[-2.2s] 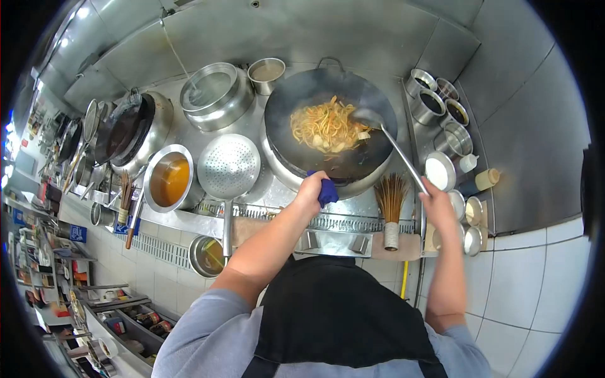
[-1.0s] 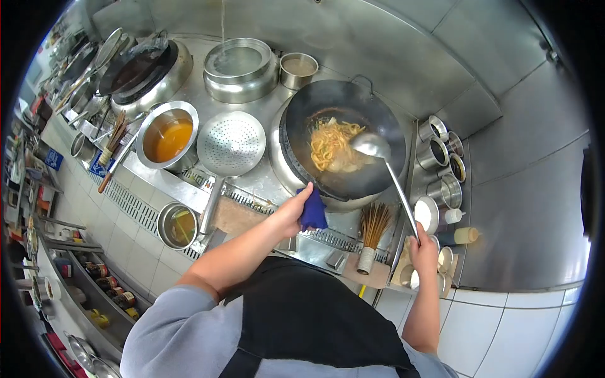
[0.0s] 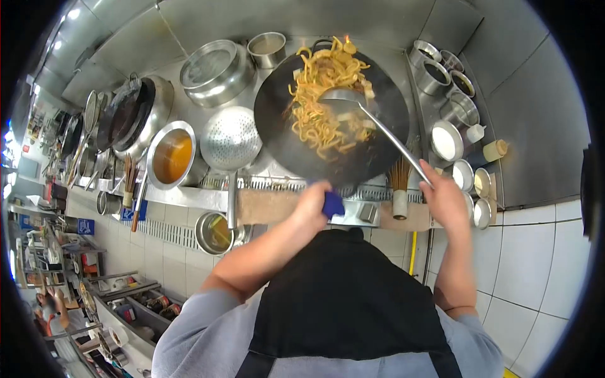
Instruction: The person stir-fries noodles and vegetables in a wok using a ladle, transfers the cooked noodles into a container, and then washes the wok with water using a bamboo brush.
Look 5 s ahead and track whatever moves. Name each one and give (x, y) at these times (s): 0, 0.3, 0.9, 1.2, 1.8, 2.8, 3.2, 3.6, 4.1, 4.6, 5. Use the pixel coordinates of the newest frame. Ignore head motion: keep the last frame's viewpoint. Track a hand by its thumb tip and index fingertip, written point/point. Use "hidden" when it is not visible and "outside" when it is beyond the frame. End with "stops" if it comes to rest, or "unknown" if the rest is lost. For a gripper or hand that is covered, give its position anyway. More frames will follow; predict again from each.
black wok: (332, 117) (333, 109) (331, 104) (347, 120) (337, 118) (334, 119) (336, 137) (250, 267) outside outside outside
steel ladle with wooden handle: (388, 135) (375, 136) (406, 154) (375, 183) (355, 191) (359, 186) (374, 179) (312, 310) outside outside outside
blue cloth: (332, 203) (325, 183) (314, 206) (315, 201) (313, 209) (318, 211) (335, 211) (299, 304) outside outside outside
stir-fried noodles with vegetables: (329, 97) (331, 108) (329, 97) (343, 137) (331, 137) (329, 138) (322, 158) (259, 263) outside outside outside
left hand: (330, 187)/(331, 186) (326, 170)/(327, 171) (315, 187)/(315, 175) (317, 186)/(318, 183) (316, 194)/(318, 190) (324, 185)/(327, 194) (333, 195)/(336, 199) (287, 293)/(291, 297) outside outside outside
right hand: (424, 187)/(422, 162) (409, 179)/(408, 157) (397, 196)/(398, 189) (383, 199)/(375, 196) (365, 236)/(357, 237) (387, 225)/(375, 232) (397, 204)/(388, 200) unknown

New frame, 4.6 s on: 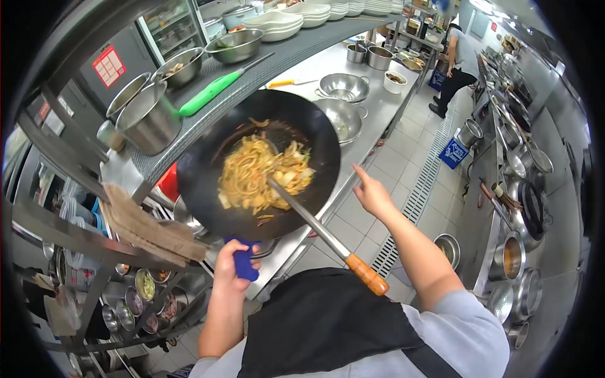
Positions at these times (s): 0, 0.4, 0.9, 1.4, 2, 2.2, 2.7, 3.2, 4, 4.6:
black wok: (259, 165) (252, 156) (256, 152) (255, 152) (245, 164) (241, 164) (248, 152) (258, 156) (263, 149) (271, 144)
steel ladle with wooden handle: (310, 220) (301, 192) (305, 177) (308, 175) (300, 170) (303, 158) (345, 99) (362, 97) (357, 118) (354, 118)
blue cloth: (245, 262) (256, 250) (281, 239) (279, 237) (261, 239) (258, 237) (286, 214) (307, 207) (310, 200) (316, 196)
stir-fried noodles with vegetables: (263, 175) (260, 163) (264, 157) (264, 158) (247, 165) (245, 161) (277, 122) (297, 124) (295, 131) (292, 138)
steel colander with two handles: (338, 121) (330, 118) (339, 92) stops
white paper container: (298, 161) (302, 159) (306, 156) (311, 138) (316, 133) stops
left hand: (243, 245)/(251, 239) (249, 232)/(257, 226) (269, 223)/(277, 218) (269, 220)/(276, 218) (252, 223)/(255, 220) (250, 221)/(252, 219) (272, 200)/(271, 200) (290, 196)/(291, 197) (296, 190)/(296, 191) (301, 186)/(299, 188)
right hand: (354, 189)/(355, 165) (337, 143)/(345, 140) (327, 152)/(309, 137) (325, 144)/(325, 137) (327, 184)/(317, 188) (339, 173)/(326, 176) (383, 105)/(370, 112) (395, 98)/(385, 104) (391, 131)/(380, 131) (389, 133)/(376, 124)

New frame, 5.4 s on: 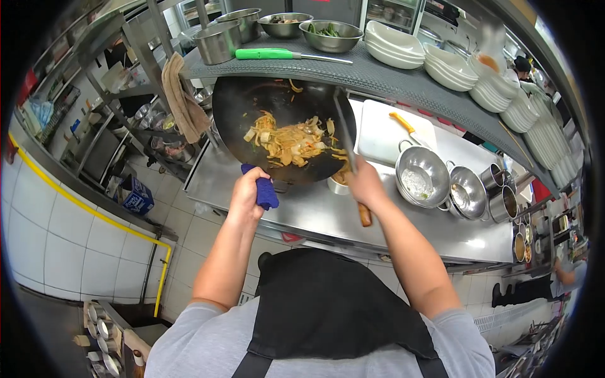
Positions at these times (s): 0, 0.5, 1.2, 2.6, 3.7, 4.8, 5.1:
black wok: (284, 127) (274, 125) (283, 129) (291, 126) (273, 121) (278, 123) (279, 122)
steel ladle with wooden handle: (346, 142) (356, 177) (378, 169) (304, 175) (381, 207) (389, 182) (371, 163)
blue cloth: (265, 191) (256, 192) (262, 191) (282, 188) (255, 177) (245, 183) (244, 183)
stir-fried noodles with vegetables: (289, 141) (285, 140) (301, 151) (287, 141) (346, 161) (348, 169) (348, 169)
left hand: (265, 172)/(265, 174) (256, 174)/(256, 176) (262, 172)/(262, 173) (279, 169)/(278, 169) (256, 159)/(255, 160) (247, 165)/(249, 160) (247, 163)/(248, 161)
right hand: (349, 173)/(354, 159) (404, 215)/(391, 191) (404, 212)/(400, 185) (318, 213)/(320, 211) (388, 257)/(388, 232) (399, 237)/(403, 210) (396, 217)/(390, 187)

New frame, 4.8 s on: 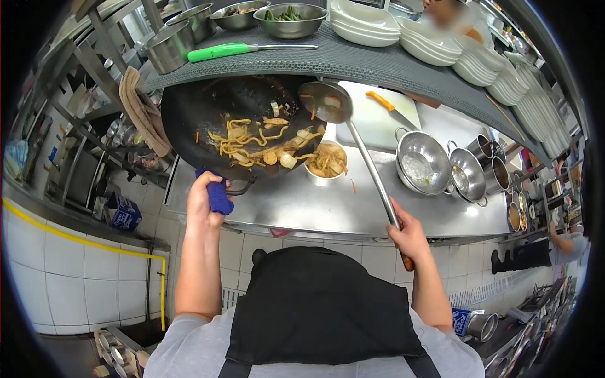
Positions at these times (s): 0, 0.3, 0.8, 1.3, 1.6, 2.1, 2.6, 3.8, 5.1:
black wok: (244, 125) (246, 123) (242, 125) (241, 123) (251, 125) (254, 128) (252, 128) (256, 117) (257, 118)
steel ladle with wooden handle: (373, 170) (351, 155) (332, 138) (348, 169) (291, 154) (304, 142) (347, 141) (377, 181) (385, 198)
blue cloth: (218, 196) (218, 195) (219, 199) (230, 196) (236, 195) (239, 198) (235, 198) (240, 174) (242, 168)
left hand: (218, 177)/(219, 170) (217, 174)/(219, 171) (217, 176)/(220, 175) (227, 176)/(228, 176) (232, 173)/(236, 173) (234, 178)/(237, 178) (231, 177)/(235, 177) (238, 154)/(236, 153) (239, 150)/(238, 145)
right hand: (390, 227)/(391, 198) (384, 210)/(375, 178) (369, 189)/(357, 157) (401, 211)/(383, 183) (347, 197)/(327, 172) (359, 185)/(341, 160) (396, 185)/(379, 158) (407, 231)/(402, 203) (415, 242)/(411, 219)

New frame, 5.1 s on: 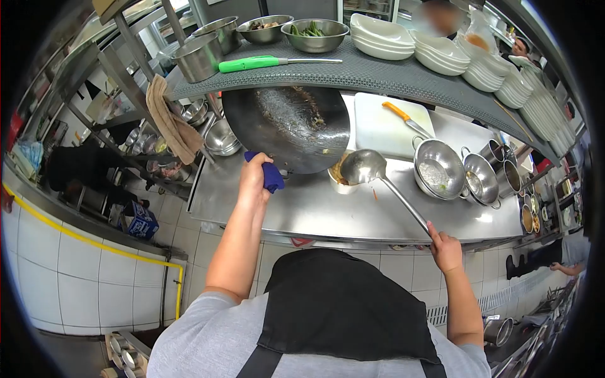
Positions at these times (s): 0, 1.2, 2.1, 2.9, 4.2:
black wok: (285, 128) (311, 351) outside outside outside
steel ladle with wooden handle: (405, 203) outside outside outside hidden
blue cloth: (270, 175) (255, 320) outside outside outside
left hand: (268, 158)/(266, 154) (261, 326)/(260, 325) outside outside (337, 150)/(338, 148)
right hand: (434, 245)/(430, 223) outside outside outside (246, 363)/(252, 364)

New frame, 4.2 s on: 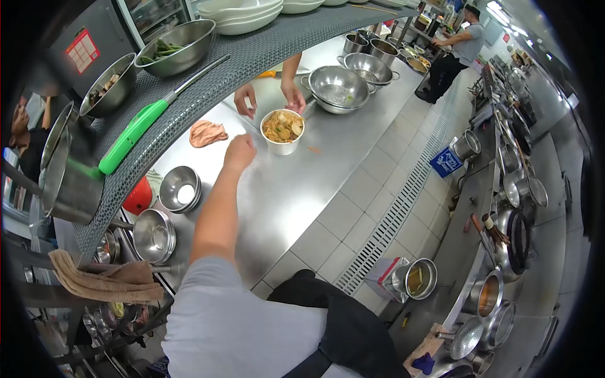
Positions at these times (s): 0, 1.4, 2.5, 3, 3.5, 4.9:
brown towel: (104, 281) (113, 297) (112, 269) (111, 268) (123, 280) hidden
left hand: (252, 148)/(250, 146) (113, 306)/(110, 293) (161, 349)/(139, 316) (169, 336)/(169, 329) (132, 303)/(127, 305) (432, 343)/(435, 338)
right hand: (389, 345)/(390, 340) (346, 343)/(347, 332) (138, 306)/(145, 287) (144, 313)/(142, 295) (209, 339)/(205, 326) outside

